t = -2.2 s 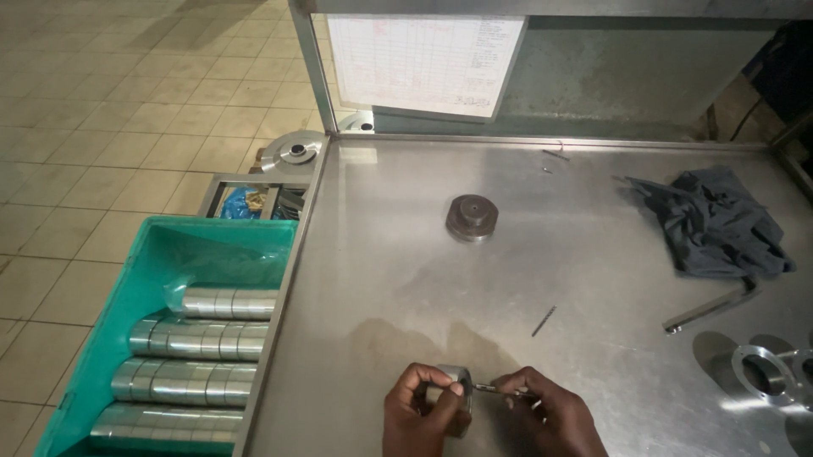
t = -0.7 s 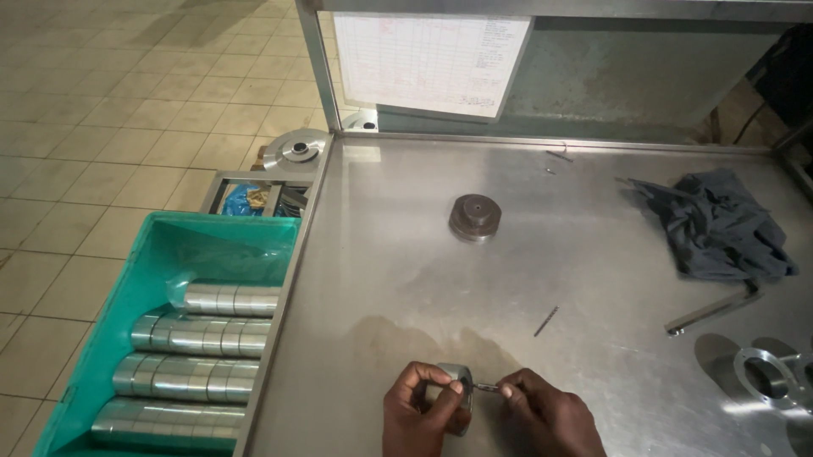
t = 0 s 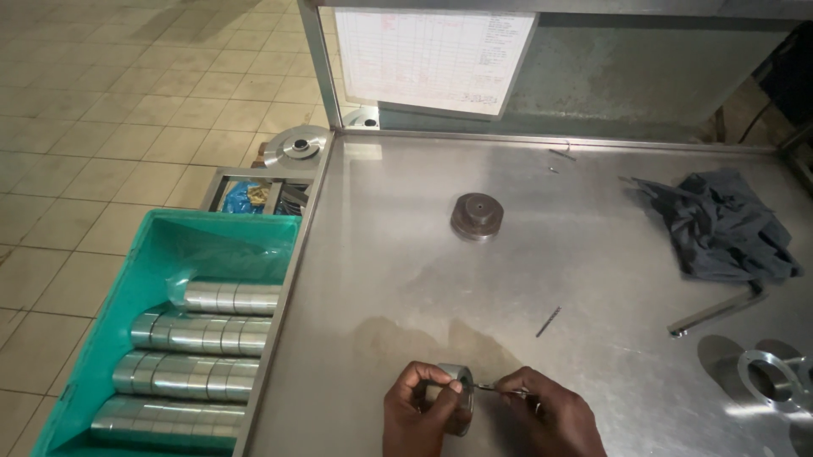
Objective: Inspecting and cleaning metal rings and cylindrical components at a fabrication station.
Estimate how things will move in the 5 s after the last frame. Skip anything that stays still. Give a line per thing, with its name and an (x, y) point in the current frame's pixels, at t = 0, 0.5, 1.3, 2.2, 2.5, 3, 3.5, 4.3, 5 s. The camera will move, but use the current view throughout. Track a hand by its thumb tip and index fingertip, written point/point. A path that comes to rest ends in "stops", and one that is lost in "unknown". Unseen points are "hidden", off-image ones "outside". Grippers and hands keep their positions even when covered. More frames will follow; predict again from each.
shiny metal ring: (456, 394) (457, 393) (457, 393) (458, 394) (457, 393) (454, 391) (450, 376) stops
left hand: (458, 383)/(448, 384) (458, 382)/(446, 382) (461, 386)/(448, 382) (460, 383)/(448, 383) (457, 382)/(445, 382) (457, 381)/(445, 379) (447, 372)/(436, 364) (444, 367)/(440, 363) (453, 373)/(441, 363)

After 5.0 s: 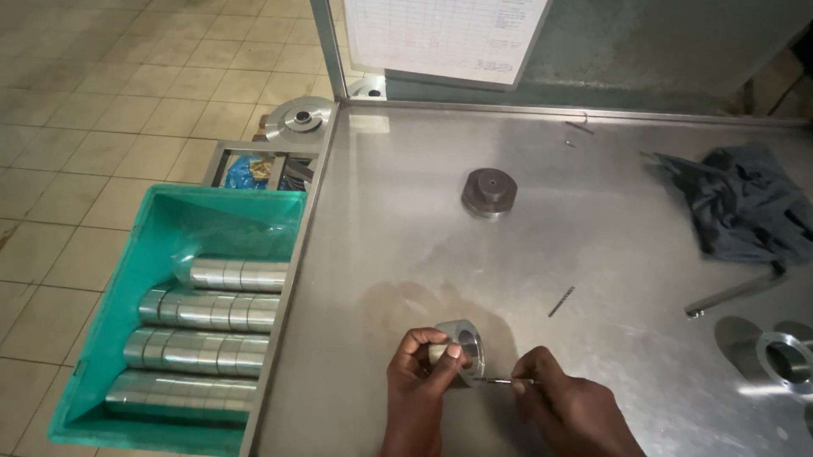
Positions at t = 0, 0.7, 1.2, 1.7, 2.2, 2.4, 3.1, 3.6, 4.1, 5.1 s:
shiny metal ring: (460, 352) (449, 360) (404, 365) (377, 357) (385, 350) (383, 349) (388, 358) (389, 360) (388, 363) (418, 371)
slim steel hand tool: (509, 381) (490, 390) (458, 392) (431, 382) (442, 375) (445, 374) (442, 388) (442, 389) (442, 390) hidden
left hand: (459, 349)/(447, 339) (457, 361)/(443, 350) (406, 363)/(393, 353) (386, 352)/(372, 340) (398, 343)/(380, 330) (398, 343)/(380, 330) (387, 344)/(382, 336) (386, 345)/(382, 337) (385, 348)/(382, 340) (384, 348)/(403, 352)
right hand: (515, 387)/(517, 369) (513, 392)/(511, 380) (470, 405)/(470, 379) (454, 378)/(462, 379) (451, 362)/(460, 355) (453, 357)/(465, 362) (463, 386)/(466, 383) (451, 398)/(456, 379) (448, 398)/(455, 379) (462, 408)/(454, 403)

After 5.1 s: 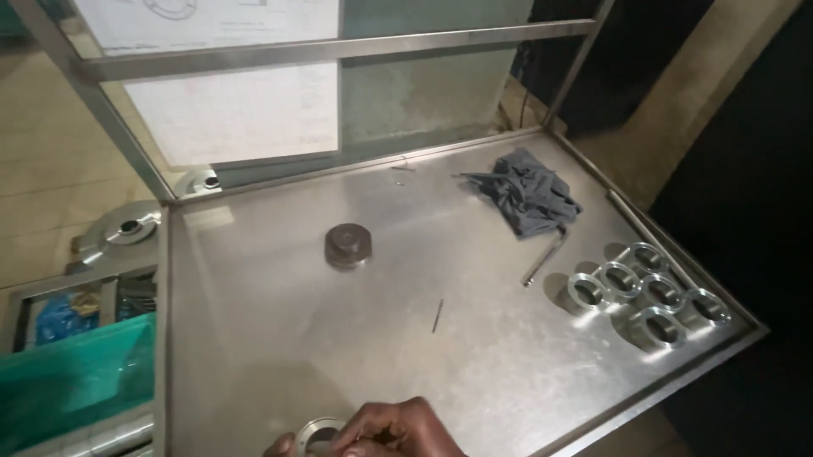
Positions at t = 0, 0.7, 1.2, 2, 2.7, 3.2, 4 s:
shiny metal ring: (323, 441) (306, 448) (303, 449) (291, 454) (284, 448) (260, 454) outside
slim steel hand tool: hidden (317, 437) (314, 443) (327, 444) outside outside outside
left hand: (278, 437)/(301, 430) (266, 437)/(285, 420) (259, 443)/(279, 426) (263, 446)/(268, 432) outside/(280, 437) (271, 453)/(258, 437) (259, 452)/(255, 439)
right hand: (346, 446)/(341, 447) outside/(299, 433) (313, 456)/(288, 427) outside/(318, 434) outside outside/(335, 453) outside/(321, 446)

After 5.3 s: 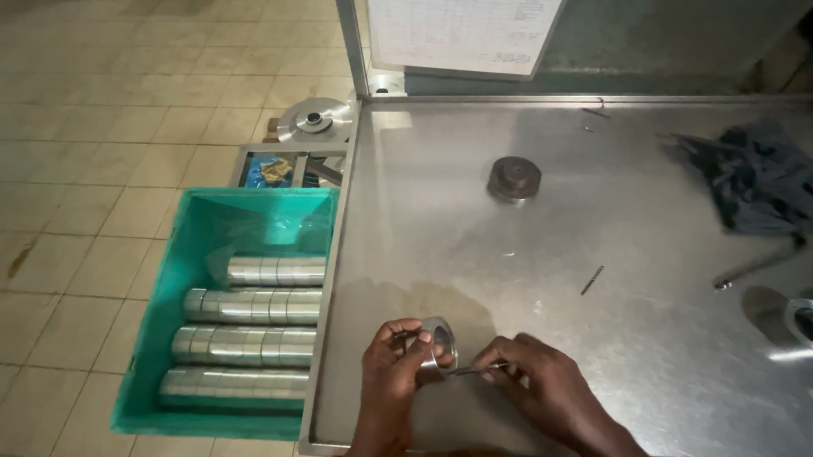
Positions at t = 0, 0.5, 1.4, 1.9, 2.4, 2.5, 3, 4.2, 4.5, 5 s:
slim steel hand tool: (480, 368) (473, 367) (474, 373) (467, 373) (477, 368) (477, 367) (468, 367) (492, 356) (482, 333) (473, 337)
left hand: (428, 335)/(422, 324) (431, 335)/(424, 323) (446, 346)/(436, 331) (444, 345)/(434, 331) (438, 338)/(429, 325) (437, 338)/(429, 325) (437, 337)/(429, 326) (421, 330)/(417, 319) (428, 332)/(428, 322) (433, 335)/(432, 324)
right hand: (489, 375)/(484, 364) (486, 366)/(492, 360) (473, 381)/(474, 360) (477, 379)/(477, 354) (479, 373)/(480, 344) (476, 375)/(479, 342) (479, 369)/(482, 358) (489, 366)/(489, 350) (483, 343)/(482, 331) (472, 340)/(481, 332)

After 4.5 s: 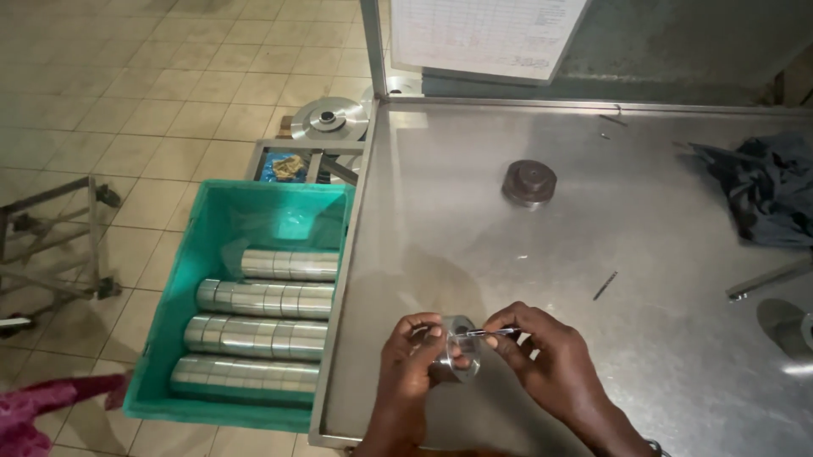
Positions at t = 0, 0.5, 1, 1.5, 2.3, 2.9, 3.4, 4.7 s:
right hand: (493, 342)/(492, 330) (482, 339)/(490, 332) (498, 343)/(499, 338) (496, 347)/(504, 340) (503, 349)/(507, 339) (503, 345)/(508, 338) (503, 342)/(510, 342) (500, 341)/(507, 345)

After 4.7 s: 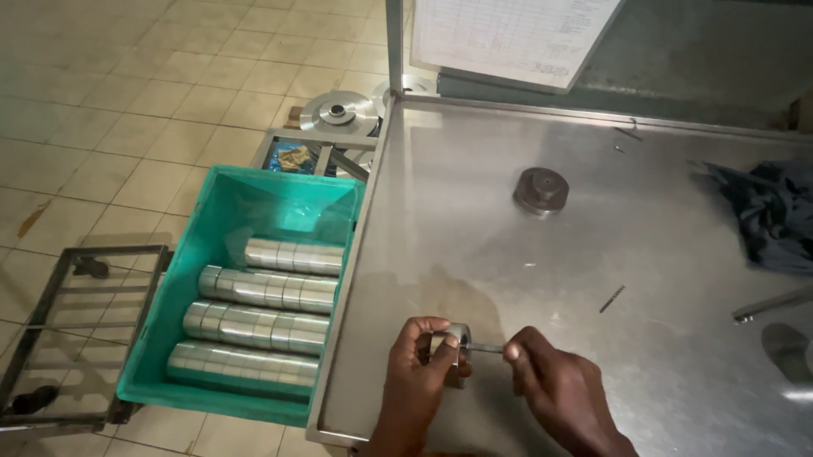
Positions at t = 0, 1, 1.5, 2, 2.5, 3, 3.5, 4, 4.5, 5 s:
shiny metal ring: (451, 350) (450, 350) (449, 349) (454, 351) (453, 351) (452, 353) (454, 359) (464, 363) (491, 372) (458, 362)
slim steel hand tool: (492, 349) (491, 349) (488, 349) (495, 353) (490, 352) (489, 356) (492, 366) (490, 378) (514, 416) (485, 363)
left hand: (454, 339)/(449, 329) (453, 339)/(448, 328) (454, 341)/(449, 329) (456, 341)/(452, 331) (457, 342)/(454, 332) (456, 346)/(452, 334) (465, 356)/(458, 343) (477, 369)/(471, 351) (490, 392)/(496, 355) (470, 360)/(461, 339)
right hand: (506, 347)/(512, 352) (502, 353)/(508, 344) (505, 348)/(511, 357) (507, 360)/(510, 339) (510, 352)/(511, 352) (509, 358)/(513, 362) (496, 380)/(503, 359) (494, 387)/(497, 383) (509, 389)/(517, 426) (494, 376)/(486, 356)

